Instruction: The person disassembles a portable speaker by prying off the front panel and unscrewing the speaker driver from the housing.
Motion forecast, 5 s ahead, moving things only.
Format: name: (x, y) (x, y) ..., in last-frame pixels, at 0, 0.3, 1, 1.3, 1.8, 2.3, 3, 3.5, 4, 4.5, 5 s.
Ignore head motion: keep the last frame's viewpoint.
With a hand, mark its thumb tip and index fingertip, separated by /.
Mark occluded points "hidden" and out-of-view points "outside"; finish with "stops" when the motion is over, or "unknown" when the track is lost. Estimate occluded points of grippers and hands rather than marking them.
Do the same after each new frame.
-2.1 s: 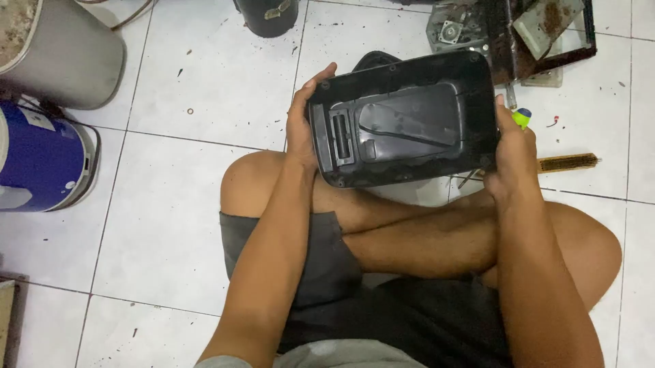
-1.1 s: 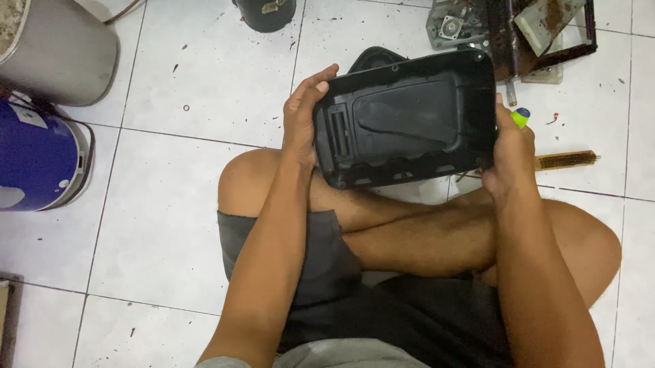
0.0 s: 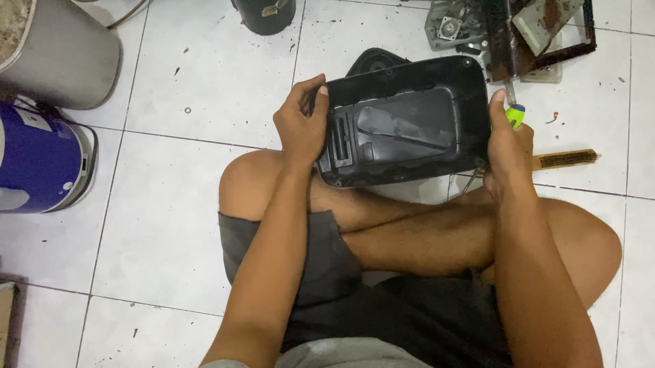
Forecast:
black plastic speaker housing: (401, 122) (397, 122) (401, 122) (399, 123) (399, 117) (400, 116) (401, 114) (404, 97) (272, 48) (255, 64) (247, 70)
green-handled screwdriver: (514, 117) (511, 115) (512, 117) (511, 116) (504, 117) (507, 118) (507, 117) (508, 108) (457, 130) (452, 135) (454, 119)
left hand: (322, 93)/(321, 79) (319, 91)/(319, 84) (321, 94)/(323, 85) (322, 92)/(322, 87) (326, 91)/(320, 84) (321, 89)/(318, 79) (323, 90)/(320, 80) (322, 101)/(331, 111) (264, 108)/(257, 105) (240, 112)/(234, 108) (232, 106)/(216, 129)
right hand: (503, 94)/(482, 120) (492, 87)/(486, 118) (492, 90)/(489, 119) (494, 90)/(490, 119) (472, 120)/(475, 105) (476, 108)/(476, 101) (478, 106)/(478, 102) (495, 86)/(477, 105) (468, 78)/(433, 101) (458, 86)/(425, 111) (441, 100)/(424, 121)

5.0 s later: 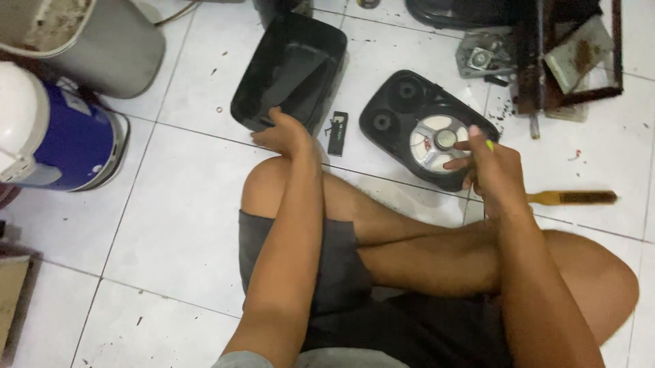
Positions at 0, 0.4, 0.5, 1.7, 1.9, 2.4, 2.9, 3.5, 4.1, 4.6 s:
black plastic speaker housing: (289, 76) (300, 85) stops
black speaker front panel with driver: (429, 130) (440, 130) (437, 130) (433, 151) (434, 153) (433, 155) (432, 154) (436, 153) (467, 133) (470, 136)
green-handled screwdriver: (489, 148) (460, 171) (453, 179) (477, 171) (477, 173) (477, 173) (474, 176) (477, 173) (530, 154) (491, 158)
left hand: (274, 109)/(254, 128) (382, 116)/(384, 116) (399, 136)/(394, 127) (384, 177)/(380, 176) (384, 174)/(376, 168) (385, 167)/(378, 164) (389, 165)/(379, 164) (391, 170)/(385, 163) (411, 156)/(403, 155) (448, 153)/(444, 148)
right hand: (479, 129)/(458, 146) (451, 182)/(456, 183) (451, 193)/(452, 194) (484, 188)/(486, 186) (484, 191)/(486, 186) (480, 194)/(485, 180) (468, 187)/(484, 181) (467, 184)/(477, 184) (503, 146)/(500, 158) (447, 149)/(487, 154)

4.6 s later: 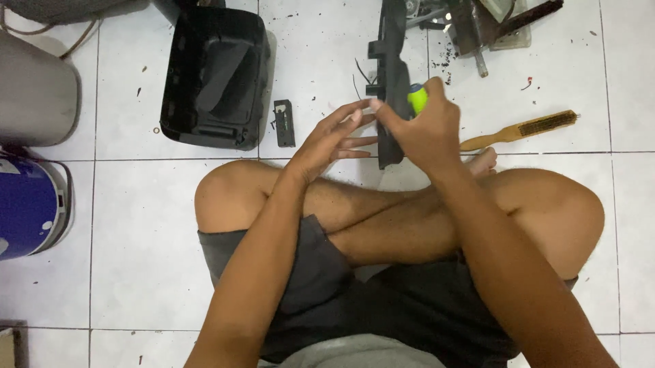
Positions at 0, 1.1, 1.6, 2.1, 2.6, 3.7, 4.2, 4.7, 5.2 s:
black speaker front panel with driver: (391, 82) (361, 101) (361, 99) (360, 97) (359, 93) (360, 97) stops
green-handled screwdriver: (418, 99) (432, 93) (433, 91) (428, 97) (425, 103) (422, 101) (429, 105) (427, 107) (434, 107)
left hand: (363, 108)/(371, 102) (331, 133)/(323, 127) (350, 117)/(341, 98) (403, 125)/(403, 110) (402, 124)/(405, 117) (395, 131)/(407, 110) (410, 124)/(410, 117) (407, 124)/(409, 118) (402, 131)/(408, 120)
right hand: (372, 103)/(413, 96) (433, 64)/(431, 94) (425, 80)/(436, 93) (414, 94)/(427, 86) (416, 111)/(422, 90) (413, 99)/(429, 82) (414, 96)/(434, 101) (420, 107)/(428, 95) (426, 105)/(436, 96)

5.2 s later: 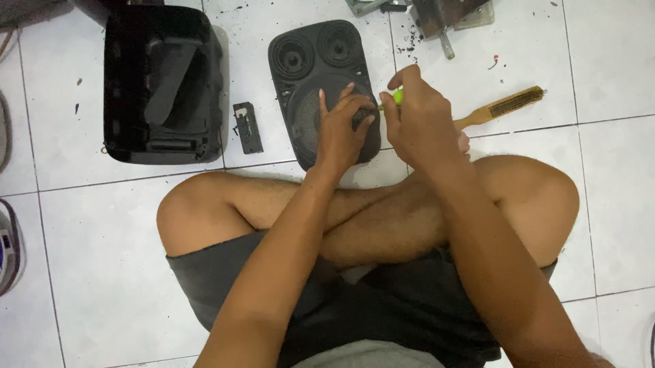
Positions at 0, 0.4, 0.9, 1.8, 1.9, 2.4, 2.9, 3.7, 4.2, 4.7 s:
green-handled screwdriver: (395, 98) (396, 95) (391, 94) (387, 88) (389, 87) (388, 86) (394, 84) (393, 83) (392, 89) (388, 95)
left hand: (369, 123)/(372, 111) (368, 123)/(373, 110) (378, 123)/(378, 94) (380, 112)/(380, 91) (380, 111)/(382, 91) (380, 112)/(380, 92) (383, 108)/(382, 91) (382, 109)/(378, 95) (382, 110)/(379, 95) (379, 115)/(379, 99)
right hand: (387, 97)/(396, 87) (385, 78)/(405, 83) (381, 90)/(395, 87) (385, 99)/(379, 72) (387, 100)/(380, 75) (388, 96)/(388, 72) (377, 85)/(401, 74) (377, 89)/(390, 75) (373, 90)/(375, 75) (392, 103)/(376, 80)

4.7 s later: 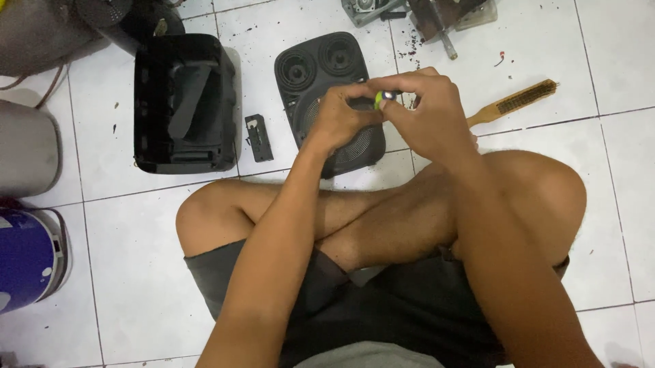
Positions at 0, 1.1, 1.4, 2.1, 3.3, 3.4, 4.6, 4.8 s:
right hand: (387, 107)/(370, 86) (377, 107)/(375, 80) (367, 105)/(373, 84) (370, 108)/(369, 83) (379, 103)/(369, 88) (380, 103)/(368, 88) (375, 99)/(370, 79) (366, 101)/(379, 86)

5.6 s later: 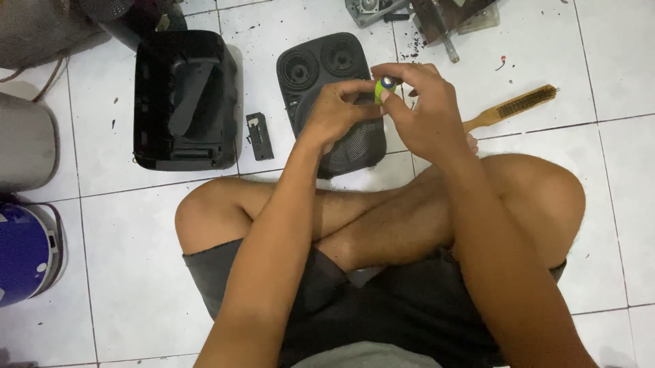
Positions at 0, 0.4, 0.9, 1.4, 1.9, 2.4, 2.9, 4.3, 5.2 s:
green-handled screwdriver: (384, 88) (386, 85) (384, 86) (388, 89) (387, 90) (390, 88) (401, 86) (369, 98) (368, 103)
left hand: (382, 113)/(381, 89) (385, 114)/(381, 98) (381, 115)/(376, 102) (383, 117)/(378, 103) (380, 118)/(377, 100) (380, 118)/(380, 98) (359, 123)/(378, 106) (252, 120)/(252, 116) (249, 137)/(254, 132)
right hand: (386, 101)/(376, 71) (378, 97)/(386, 80) (374, 95)/(387, 78) (377, 96)/(387, 79) (378, 104)/(373, 77) (376, 101)/(384, 72) (386, 87)/(394, 78) (367, 88)/(371, 86) (364, 96)/(368, 92)

